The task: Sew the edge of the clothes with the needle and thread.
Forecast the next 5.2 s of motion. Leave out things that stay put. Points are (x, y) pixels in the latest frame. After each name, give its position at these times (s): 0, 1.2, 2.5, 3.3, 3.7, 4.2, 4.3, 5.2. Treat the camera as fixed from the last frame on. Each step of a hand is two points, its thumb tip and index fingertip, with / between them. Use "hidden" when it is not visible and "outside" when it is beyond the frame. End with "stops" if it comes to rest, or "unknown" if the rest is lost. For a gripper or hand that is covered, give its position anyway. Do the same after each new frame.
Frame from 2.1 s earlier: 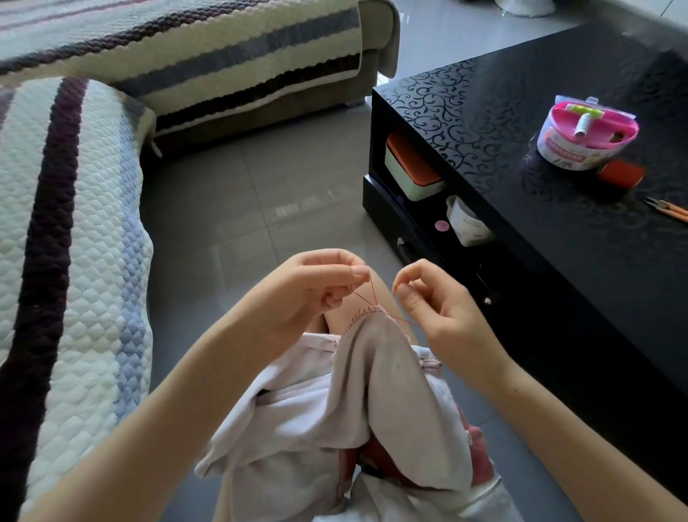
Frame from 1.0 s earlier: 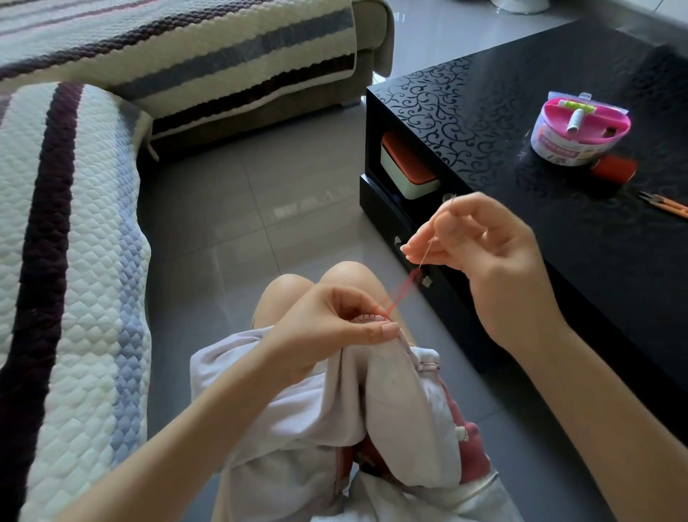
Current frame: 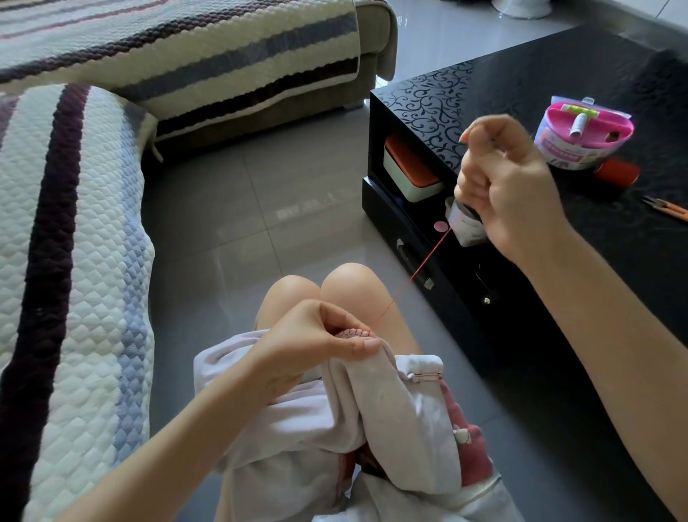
sewing needle with red thread: (467, 136) (386, 340) (386, 333) (389, 329) (381, 327) (389, 320) (389, 318) (422, 271)
left hand: (388, 355)/(381, 347) (373, 349)/(375, 348) (390, 345)/(384, 348) (392, 334)/(389, 339) (392, 333)/(390, 339) (394, 318)/(394, 330) (396, 315)/(394, 330) (380, 291)/(370, 290)
right hand: (464, 135)/(467, 145) (393, 341)/(392, 347) (384, 341)/(384, 344) (399, 330)/(387, 317) (386, 326)/(381, 331) (400, 315)/(392, 329) (397, 316)/(388, 327) (422, 276)/(419, 285)

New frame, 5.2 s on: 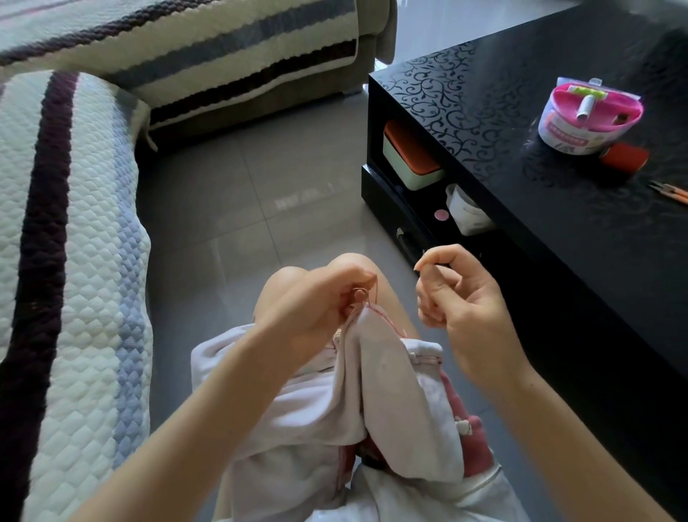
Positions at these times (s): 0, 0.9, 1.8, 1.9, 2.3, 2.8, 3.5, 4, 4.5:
sewing needle with red thread: (421, 262) (405, 275) (468, 138) (460, 137) (433, 167) (390, 335) (391, 341) (395, 342) (393, 332)
left hand: (378, 283)/(368, 281) (407, 280)/(403, 288) (403, 358)/(391, 353) (402, 356)/(388, 353) (396, 371)/(382, 361) (385, 353)/(387, 352) (390, 355)/(395, 359) (394, 357)/(391, 356) (397, 329)/(397, 332)
right hand: (422, 267)/(419, 276) (406, 275)/(404, 272) (459, 140)/(456, 145) (449, 138)/(447, 144) (430, 170)/(427, 176) (400, 332)/(390, 337) (405, 335)/(392, 345) (402, 339)/(397, 333) (395, 339)/(392, 342)

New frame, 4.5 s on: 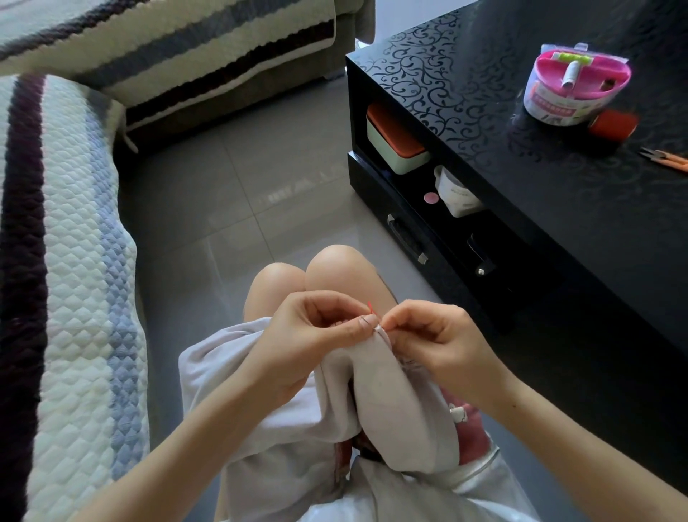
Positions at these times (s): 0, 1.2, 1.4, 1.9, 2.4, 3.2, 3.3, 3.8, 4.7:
white and pink garment: (348, 407) (342, 411) (339, 411) (336, 414) (341, 411) (347, 406) stops
sewing needle with red thread: (377, 325) (380, 282) (404, 257) (383, 279) (378, 290) (456, 156) (457, 123) (466, 52) (389, 324)
left hand: (379, 323)/(379, 326) (367, 312)/(369, 321) (367, 302)/(371, 306) (372, 287)/(364, 285) (381, 282)/(376, 284) (407, 325)/(396, 329) (408, 319)/(398, 325) (398, 339)/(395, 341) (389, 339)/(382, 344)
right hand: (379, 333)/(377, 335) (388, 275)/(381, 285) (396, 263)/(393, 272) (384, 270)/(383, 284) (378, 296)/(379, 287) (453, 158)/(450, 168) (448, 131)/(452, 137) (450, 65)/(461, 75) (401, 318)/(388, 321)

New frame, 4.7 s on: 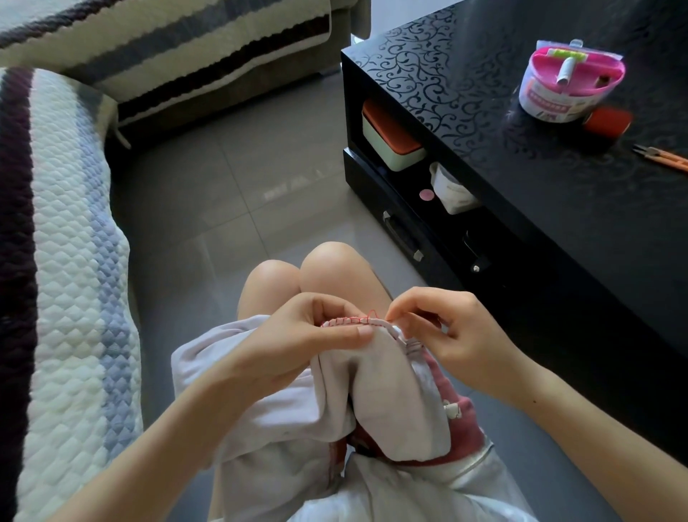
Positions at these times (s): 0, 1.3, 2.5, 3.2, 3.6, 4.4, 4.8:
sewing needle with red thread: (384, 321) (386, 319) (393, 283) (379, 284) (374, 283) (388, 271) (435, 221)
left hand: (383, 336)/(377, 341) (389, 319)/(390, 336) (375, 305)/(379, 318) (378, 263)/(374, 271) (378, 268)/(370, 278) (386, 277)/(387, 292) (393, 320)/(384, 328)
right hand: (396, 315)/(382, 318) (385, 324)/(383, 329) (395, 276)/(389, 286) (386, 278)/(379, 289) (378, 279)/(373, 293) (389, 262)/(380, 282) (434, 204)/(423, 223)

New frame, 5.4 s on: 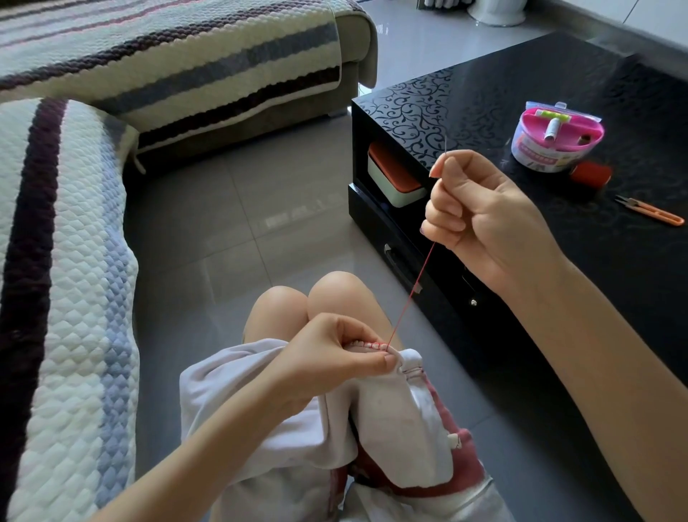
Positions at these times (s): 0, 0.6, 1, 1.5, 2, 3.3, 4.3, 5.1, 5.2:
sewing needle with red thread: (445, 157) (380, 339) (381, 348) (380, 350) (381, 346) (403, 292) (380, 316) (410, 278) (411, 269)
left hand: (400, 362)/(390, 363) (373, 364)/(372, 361) (372, 365)/(371, 362) (373, 364)/(376, 366) (376, 352)/(375, 358) (372, 326)/(373, 330) (384, 307)/(376, 315) (404, 341)/(396, 335) (407, 353)/(390, 346)
right hand: (439, 164)/(438, 179) (396, 335)/(384, 338) (392, 338)/(382, 345) (390, 340)/(381, 350) (386, 346)/(381, 344) (410, 286)/(400, 295) (385, 315)/(382, 325) (405, 281)/(404, 292) (407, 273)/(405, 281)

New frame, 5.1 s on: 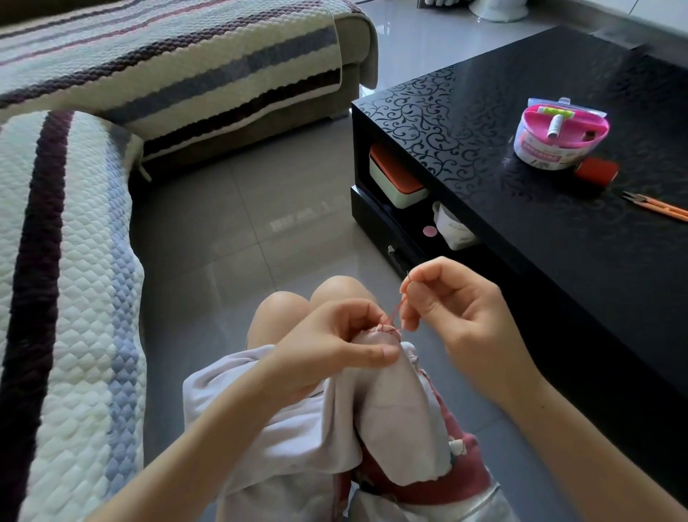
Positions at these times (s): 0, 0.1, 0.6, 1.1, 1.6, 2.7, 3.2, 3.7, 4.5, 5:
sewing needle with red thread: (407, 283) (409, 275) (458, 169) (454, 190) (377, 342) (383, 350) (384, 342) (379, 331) (404, 290) (385, 317)
left hand: (403, 348)/(395, 341) (407, 359)/(389, 352) (390, 346)/(378, 358) (384, 365)/(372, 362) (372, 369)/(371, 367) (382, 362)/(379, 366) (382, 340)/(386, 346) (392, 337)/(391, 341) (370, 332)/(374, 339) (372, 316)/(365, 323)
right hand: (402, 287)/(402, 298) (404, 278)/(403, 287) (455, 179)/(443, 184) (447, 195)/(444, 202) (390, 337)/(382, 341) (384, 351)/(379, 354) (387, 343)/(382, 349) (384, 327)/(381, 332) (400, 283)/(397, 296) (388, 314)/(379, 322)

